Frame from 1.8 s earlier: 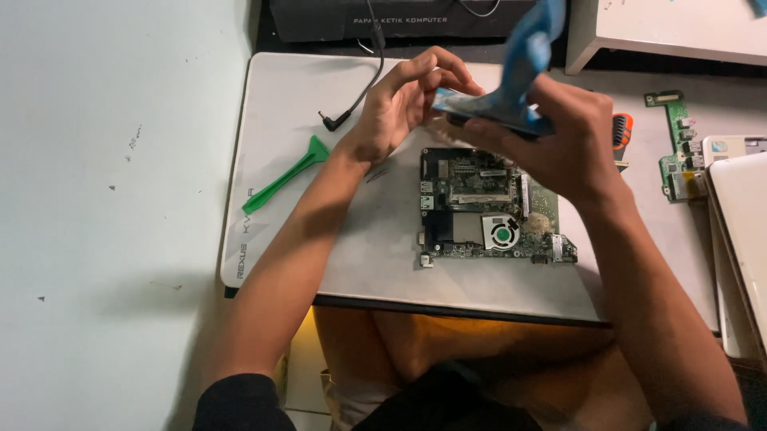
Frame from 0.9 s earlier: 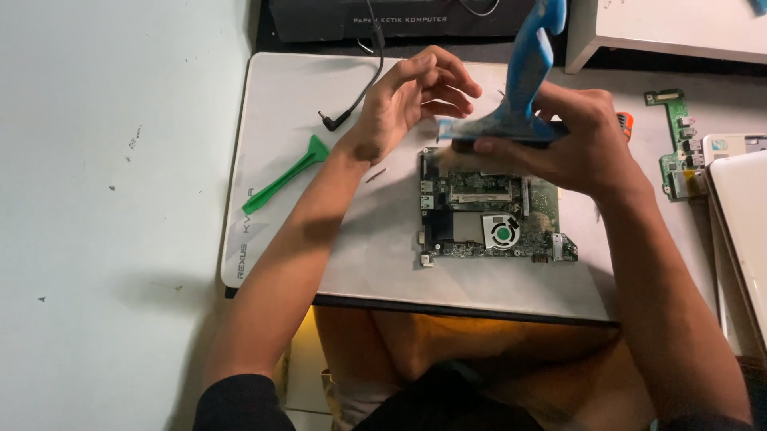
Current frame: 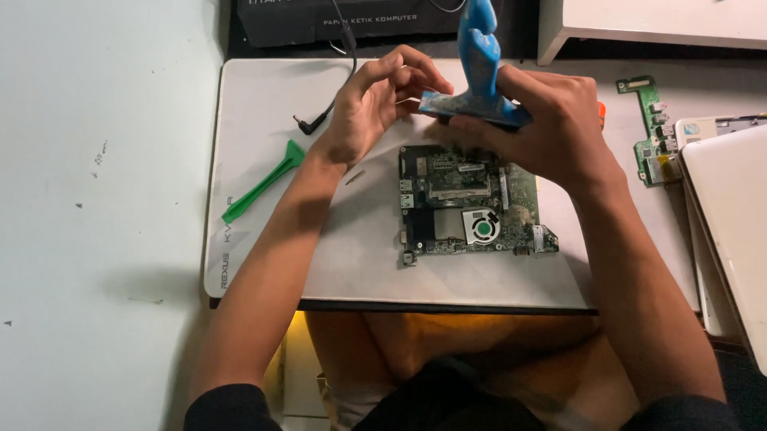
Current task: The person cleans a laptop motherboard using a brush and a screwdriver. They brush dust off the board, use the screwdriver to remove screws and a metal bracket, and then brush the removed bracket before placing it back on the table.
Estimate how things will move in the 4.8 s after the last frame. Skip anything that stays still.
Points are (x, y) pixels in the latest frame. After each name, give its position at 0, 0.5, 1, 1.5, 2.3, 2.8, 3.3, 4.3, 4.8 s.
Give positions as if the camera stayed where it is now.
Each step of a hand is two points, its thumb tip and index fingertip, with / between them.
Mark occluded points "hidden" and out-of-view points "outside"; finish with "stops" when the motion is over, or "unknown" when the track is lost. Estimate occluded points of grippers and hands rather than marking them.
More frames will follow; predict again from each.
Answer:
blue-handled paintbrush: (477, 98) (472, 128) (477, 103) (478, 91) (460, 79) (479, 89) (478, 89) (409, 19) (434, 57)
small silver cooling fan: (482, 227) (482, 227) (482, 227) (482, 227) (489, 234) (490, 231) (500, 233) (477, 116) (489, 117)
left hand: (398, 62)/(435, 79) (399, 61)/(436, 81) (400, 60)/(435, 81) (467, 118)/(457, 98) (458, 102)/(443, 88) (480, 121)/(460, 109) (477, 120)/(454, 107) (416, 51)/(398, 47) (432, 75)/(407, 85)
right hand: (450, 122)/(485, 100) (451, 164)/(468, 135) (451, 132)/(486, 105) (498, 104)/(514, 41) (505, 202)/(528, 210) (498, 199)/(521, 207) (500, 203)/(527, 209) (491, 139)/(493, 135) (584, 81)/(595, 88)

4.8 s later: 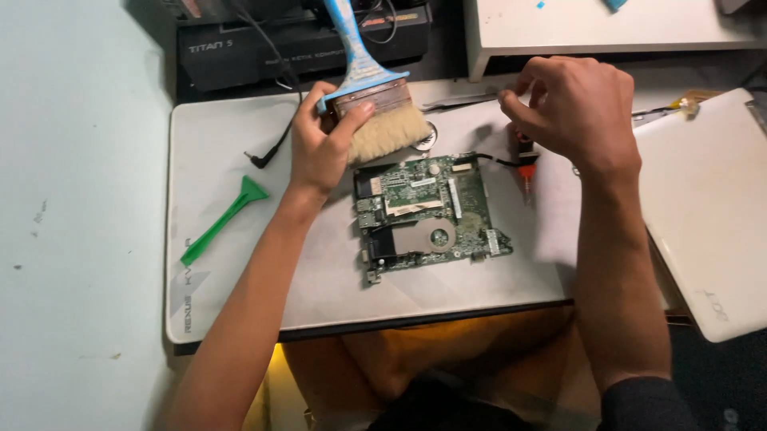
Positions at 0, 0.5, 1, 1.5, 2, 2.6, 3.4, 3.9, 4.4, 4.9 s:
blue-handled paintbrush: (367, 87) (389, 110) (403, 110) (395, 110) stops
orange and black screwdriver: (524, 151) (535, 109) (463, 179) (459, 175) (457, 185) (456, 191) (445, 193) (442, 214) (438, 226) (428, 228)
left hand: (368, 104)/(347, 115) (389, 125)/(379, 123) (396, 136)/(391, 98) (444, 215)/(442, 214) (446, 216)/(444, 210) (445, 217)/(447, 209) (454, 220)/(455, 193) (456, 222)/(449, 208) (436, 205)/(443, 196) (440, 203)/(440, 195)
right hand: (509, 95)/(520, 100) (502, 73)/(529, 65) (437, 141)/(455, 147) (445, 143)/(464, 151) (442, 156)/(456, 169) (445, 156)/(471, 180) (441, 180)/(488, 191) (445, 210)/(463, 209) (427, 176)/(478, 168) (419, 193)/(477, 161)

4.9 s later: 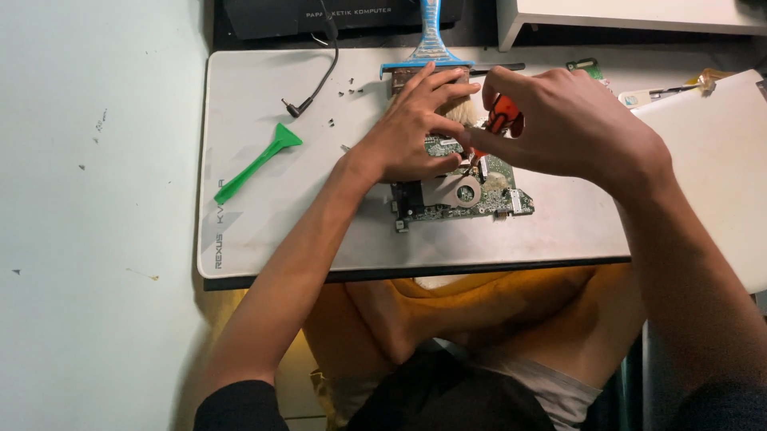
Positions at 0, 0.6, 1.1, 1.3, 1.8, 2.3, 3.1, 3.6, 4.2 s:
orange and black screwdriver: (494, 128) (496, 131) (497, 130) (491, 134) (493, 128) (502, 72) (506, 90) (499, 100) (457, 143)
tiny screw: hidden hidden hidden hidden (477, 174) (436, 108) hidden hidden hidden
left hand: (466, 160)/(466, 153) (465, 159)/(470, 152) (465, 158)/(467, 150) (465, 159)/(471, 156) (472, 161)/(472, 157) (446, 118)/(434, 121) (351, 115)/(327, 131) (324, 105)/(319, 126) (362, 109)/(359, 108)
right hand: (455, 139)/(510, 113) (456, 136)/(509, 120) (466, 149)/(498, 123) (483, 152)/(484, 124) (482, 139)/(496, 124) (492, 64)/(505, 54) (497, 77)/(515, 81) (490, 91)/(507, 89) (447, 130)/(459, 132)

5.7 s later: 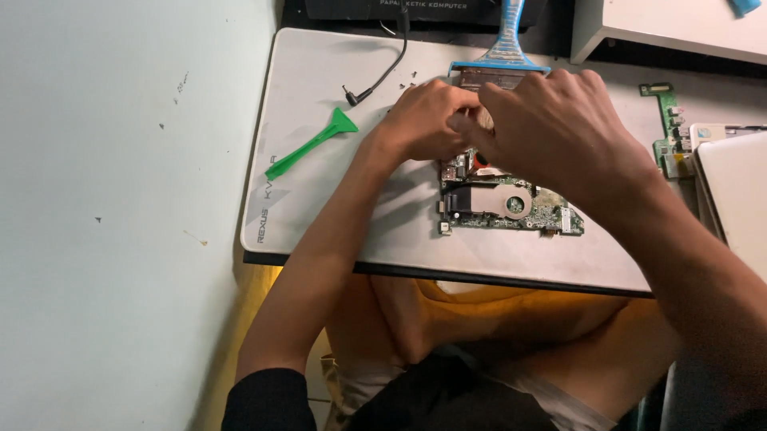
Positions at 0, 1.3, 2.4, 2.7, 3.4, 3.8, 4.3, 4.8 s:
orange and black screwdriver: (478, 159) (483, 142) (488, 136) (491, 147) (543, 107) (545, 102) (539, 144) (537, 168)
tiny screw: hidden hidden hidden (469, 182) (483, 137) hidden hidden hidden
left hand: (468, 131)/(464, 133) (470, 130)/(459, 131) (467, 131)/(455, 130) (471, 136)/(460, 134) (475, 142)/(485, 147) (438, 103)/(438, 113) (400, 114)/(385, 110) (433, 118)/(423, 119)
right hand: (456, 121)/(508, 118) (485, 159)/(481, 128) (477, 160)/(469, 125) (484, 161)/(486, 143) (538, 115)/(541, 99) (547, 102)/(554, 94) (522, 151)/(535, 139) (517, 162)/(529, 166)

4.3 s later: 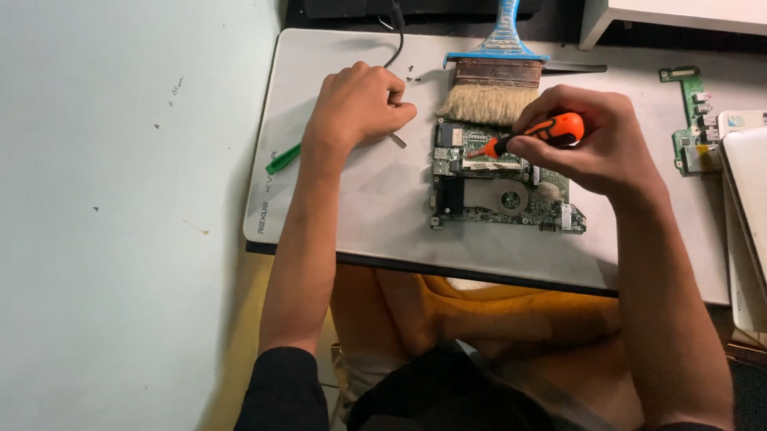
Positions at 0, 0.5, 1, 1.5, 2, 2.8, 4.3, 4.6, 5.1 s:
orange and black screwdriver: (527, 139) (515, 163) (496, 191) (475, 205) (470, 221) (477, 225) (467, 213) (463, 216) (470, 211)
left hand: (394, 109)/(377, 106) (425, 113)/(415, 114) (469, 143)/(457, 135) (469, 141)/(456, 135) (474, 136)/(459, 132) (471, 132)/(457, 129) (476, 137)/(456, 135) stops
right hand: (509, 146)/(524, 133) (505, 157)/(517, 162) (497, 180)/(539, 193) (490, 200)/(532, 197) (489, 196)/(510, 198) (493, 186)/(491, 170) (466, 205)/(504, 167) (470, 196)/(506, 175) (474, 200)/(514, 175)

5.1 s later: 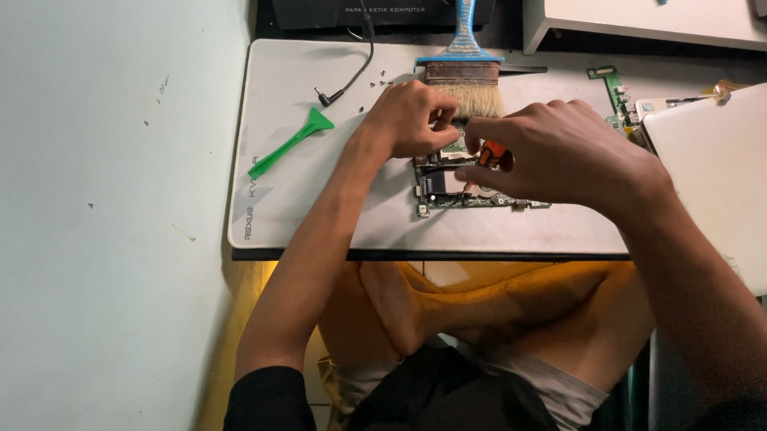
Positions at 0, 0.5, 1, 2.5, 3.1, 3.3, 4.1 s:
blue-handled paintbrush: (461, 62) (461, 62) (461, 62) (461, 62) (489, 77) (464, 107) (473, 86)
orange and black screwdriver: (487, 159) (522, 73) (536, 33) (639, 54) stops
tiny screw: (463, 196) (453, 110) hidden hidden hidden hidden hidden
left hand: (448, 131)/(433, 131) (453, 112)/(446, 119) (427, 92)/(412, 88) (444, 95)/(428, 73) (437, 81)/(449, 49) (409, 39)/(413, 49) (434, 39)/(428, 45)
right hand: (459, 181)/(490, 157) (498, 71)/(511, 67) (496, 57)/(504, 59) (505, 58)/(522, 69) (478, 90)/(482, 77) (456, 137)/(460, 95) (469, 107)/(484, 69)

